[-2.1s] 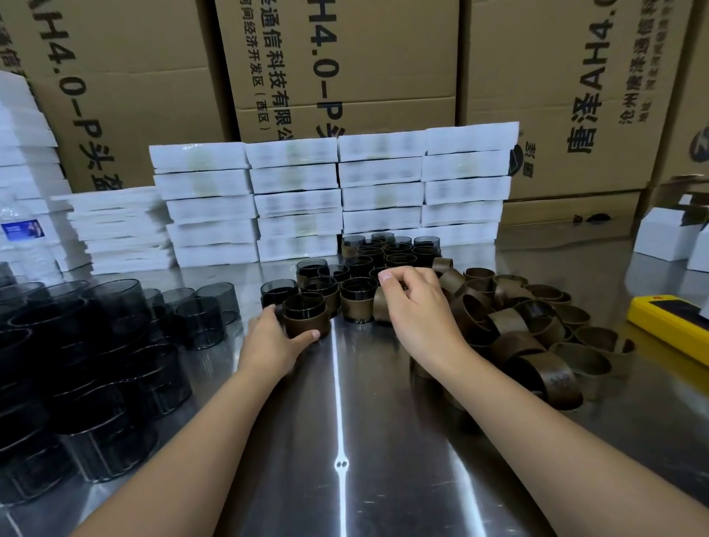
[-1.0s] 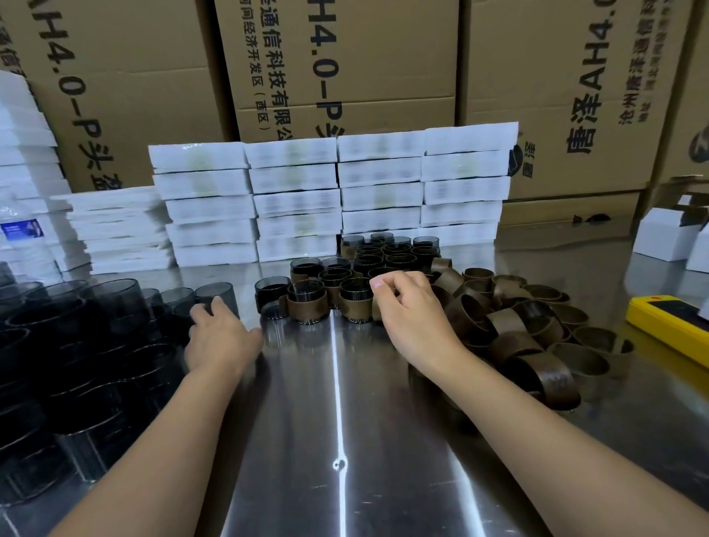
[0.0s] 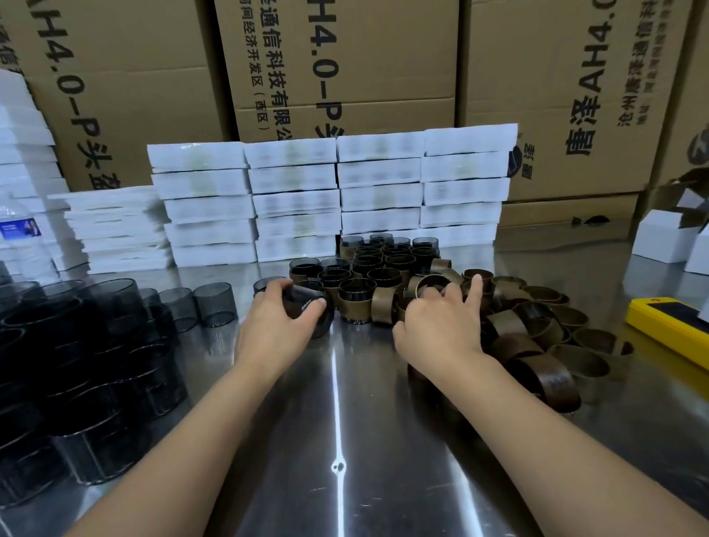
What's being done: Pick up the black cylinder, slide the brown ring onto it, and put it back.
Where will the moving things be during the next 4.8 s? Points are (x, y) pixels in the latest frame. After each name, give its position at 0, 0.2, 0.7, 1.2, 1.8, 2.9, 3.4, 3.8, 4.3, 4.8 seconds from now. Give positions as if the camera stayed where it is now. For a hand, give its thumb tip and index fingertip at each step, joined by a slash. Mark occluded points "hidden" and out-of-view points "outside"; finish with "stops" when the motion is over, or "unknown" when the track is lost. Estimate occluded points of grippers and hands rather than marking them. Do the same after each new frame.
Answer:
smoky black cylinder: (307, 308) (320, 312) (307, 312) (331, 318) (330, 325) (333, 318) (338, 317) (336, 309) (333, 309) (338, 314)
brown ring: (429, 288) (410, 277) (371, 283) (367, 292) (349, 299) (345, 305) (345, 308) (332, 302) (332, 305) (338, 313)
left hand: (319, 297)/(293, 280) (317, 290)/(303, 299) (297, 284)/(318, 296) (327, 286)/(341, 292) (341, 293)/(354, 298) (336, 311)/(343, 294) (333, 309)/(341, 291) (318, 312)/(352, 301) (310, 269)/(355, 293) (314, 279)/(350, 305)
right hand: (401, 313)/(414, 313) (393, 300)/(390, 284) (371, 290)/(378, 274) (369, 286)/(366, 265) (338, 311)/(340, 268) (363, 304)/(358, 286) (365, 301)/(361, 291) (351, 273)/(348, 298) (349, 279)/(340, 308) (360, 277)/(343, 302)

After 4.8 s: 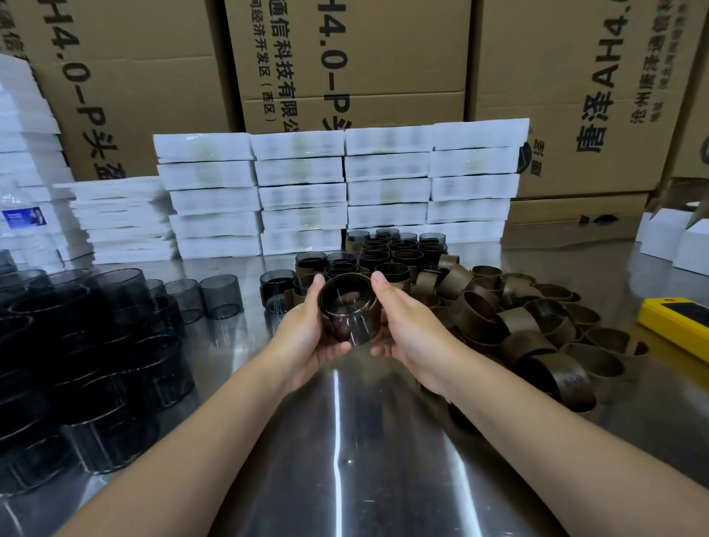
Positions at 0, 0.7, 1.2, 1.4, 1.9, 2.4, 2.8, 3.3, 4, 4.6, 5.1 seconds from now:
smoky black cylinder: (349, 308) (352, 313) (348, 315) (347, 314) (336, 318) (328, 317) (324, 314) (336, 297) stops
brown ring: (349, 307) (353, 316) (348, 319) (347, 316) (339, 323) (331, 323) (328, 320) (338, 307) stops
smoky black cylinder: (161, 369) (161, 369) (161, 369) (161, 369) (161, 369) (161, 369) (161, 369) (161, 368) (310, 331) (370, 335) (374, 353)
left hand: (323, 272)/(358, 299) (336, 275)/(361, 297) (338, 275)/(359, 299) (339, 275)/(360, 299) (336, 324)/(339, 280) (333, 327)/(313, 267) (325, 326)/(323, 277) (267, 330)/(237, 306) (386, 365)/(380, 351) (390, 344)/(400, 341) (392, 375)/(401, 332)
right hand: (370, 271)/(352, 296) (370, 271)/(350, 303) (372, 276)/(360, 321) (371, 283)/(355, 319) (367, 282)/(358, 308) (366, 284)/(358, 310) (361, 295)/(351, 309) (361, 291)/(353, 309) (380, 309)/(384, 308) (382, 329)/(393, 304) (393, 331)/(396, 311)

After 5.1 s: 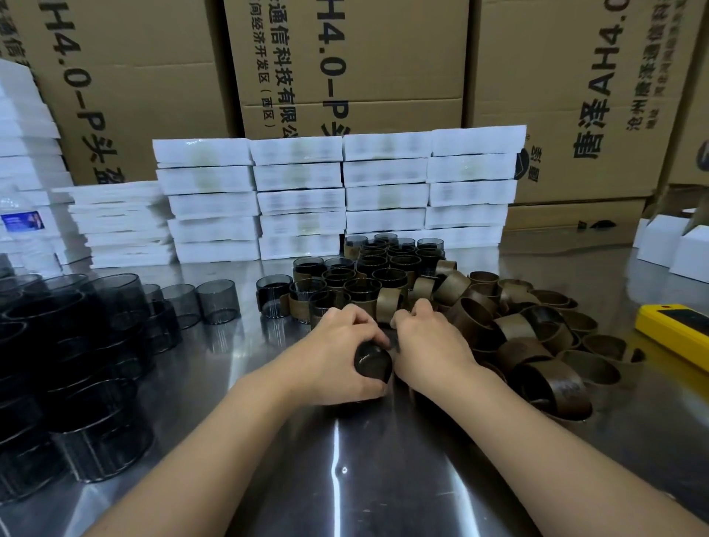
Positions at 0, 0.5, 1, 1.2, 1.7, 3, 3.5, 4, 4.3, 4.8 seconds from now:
smoky black cylinder: (369, 360) (349, 346) (330, 341) (327, 335) (337, 340) stops
brown ring: hidden (403, 308) (378, 295) (372, 295) (364, 306) (347, 310) (348, 313) (348, 319) (344, 324) (339, 326)
left hand: (388, 382)/(397, 338) (374, 355)/(362, 334) (350, 328)/(352, 325) (342, 315)/(348, 318) (337, 298)/(356, 317) (339, 306)/(359, 314) (340, 318)/(361, 314) (336, 327)/(359, 309) (330, 326)/(360, 319) (326, 317)/(362, 312)
right hand: (390, 337)/(393, 316) (389, 335)/(396, 305) (380, 301)/(369, 265) (371, 297)/(366, 265) (352, 302)/(350, 289) (370, 290)/(361, 267) (355, 309)/(351, 300) (356, 308)/(354, 297) (347, 300)/(354, 305) (361, 280)/(338, 317)

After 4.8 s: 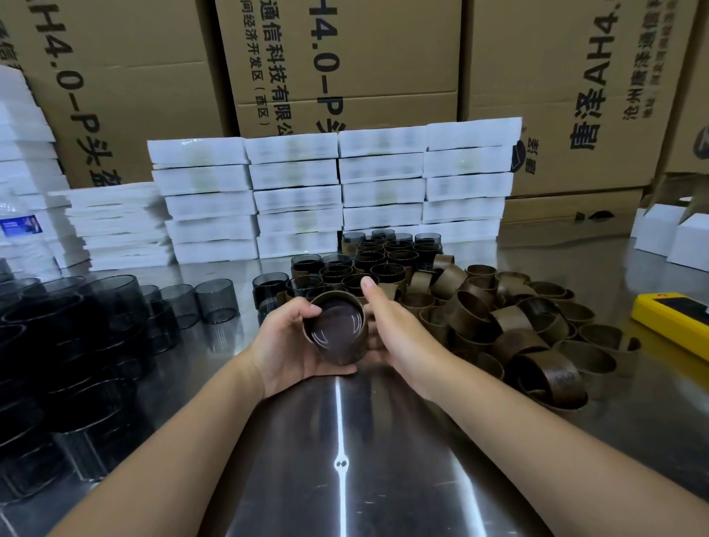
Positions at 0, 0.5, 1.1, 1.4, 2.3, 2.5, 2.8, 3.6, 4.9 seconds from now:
left hand: (322, 314)/(358, 307) (319, 281)/(360, 309) (317, 283)/(356, 310) (321, 285)/(351, 310) (327, 288)/(352, 310) (335, 294)/(331, 300) (356, 333)/(336, 321) (311, 297)/(260, 281) (256, 307)/(219, 287)
right hand: (357, 275)/(335, 313) (343, 284)/(342, 323) (354, 287)/(343, 323) (360, 288)/(340, 323) (361, 289)/(342, 311) (372, 287)/(359, 308) (377, 287)/(362, 301) (375, 288)/(359, 306) (357, 333)/(363, 324)

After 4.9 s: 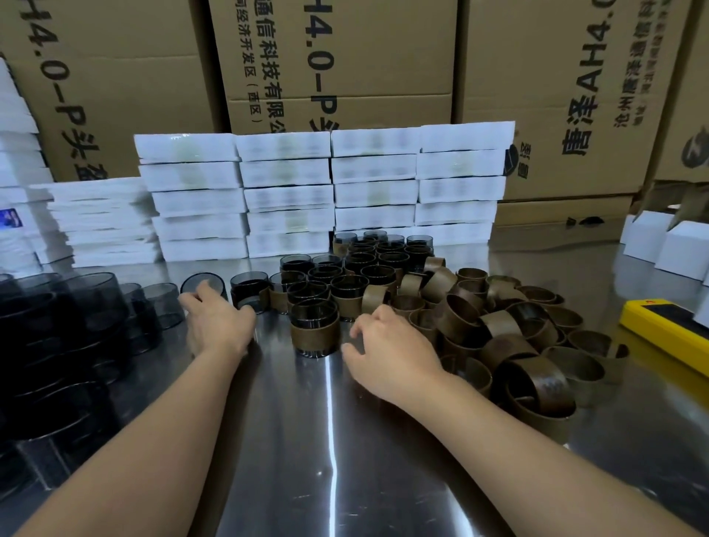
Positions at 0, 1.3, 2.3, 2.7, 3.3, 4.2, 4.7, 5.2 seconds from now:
smoky black cylinder: (204, 295) (271, 260) (294, 327) (306, 322) (312, 332) (311, 327) (318, 321) (322, 324)
brown ring: hidden (401, 289) (372, 278) (354, 282) (333, 299) (328, 298) (335, 306) (335, 313)
left hand: (242, 308)/(205, 286) (275, 243)/(266, 241) (308, 305)/(316, 316) (318, 297)/(328, 313) (299, 274)/(344, 309) (326, 297)/(343, 298) (328, 315)/(340, 294) (325, 316)/(339, 299)
right hand: (344, 336)/(351, 327) (372, 303)/(385, 273) (358, 291)/(373, 297) (348, 301)/(364, 299) (327, 324)/(345, 317) (326, 314)/(339, 287) (343, 305)/(344, 299) (348, 305)/(350, 302)

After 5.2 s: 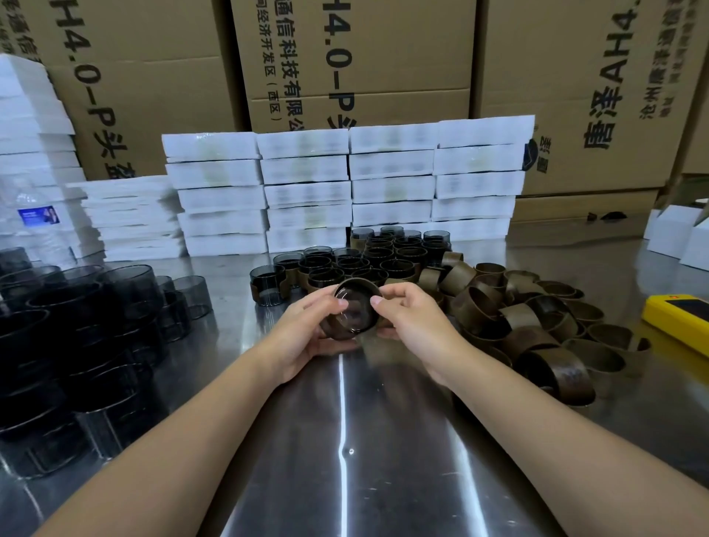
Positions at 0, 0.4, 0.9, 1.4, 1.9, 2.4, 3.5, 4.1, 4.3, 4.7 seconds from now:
smoky black cylinder: (348, 313) (351, 311) (349, 316) (356, 317) (357, 316) (359, 311) (312, 315) (307, 313) (296, 304) (294, 296)
brown ring: (357, 304) (352, 303) (349, 314) (356, 318) (357, 319) (359, 315) hidden (311, 322) (297, 311) (297, 304)
left hand: (348, 307)/(361, 292) (338, 299)/(367, 300) (340, 270)/(372, 304) (344, 273)/(378, 309) (342, 276)/(374, 304) (345, 273)/(377, 297) (344, 313)/(326, 275) (319, 321)/(284, 263) (306, 320)/(272, 287) (296, 318)/(269, 282)
right hand: (369, 296)/(371, 294) (369, 269)/(360, 305) (361, 277)/(352, 314) (369, 272)/(361, 322) (368, 278)/(367, 310) (369, 276)/(364, 305) (382, 292)/(379, 298) stops

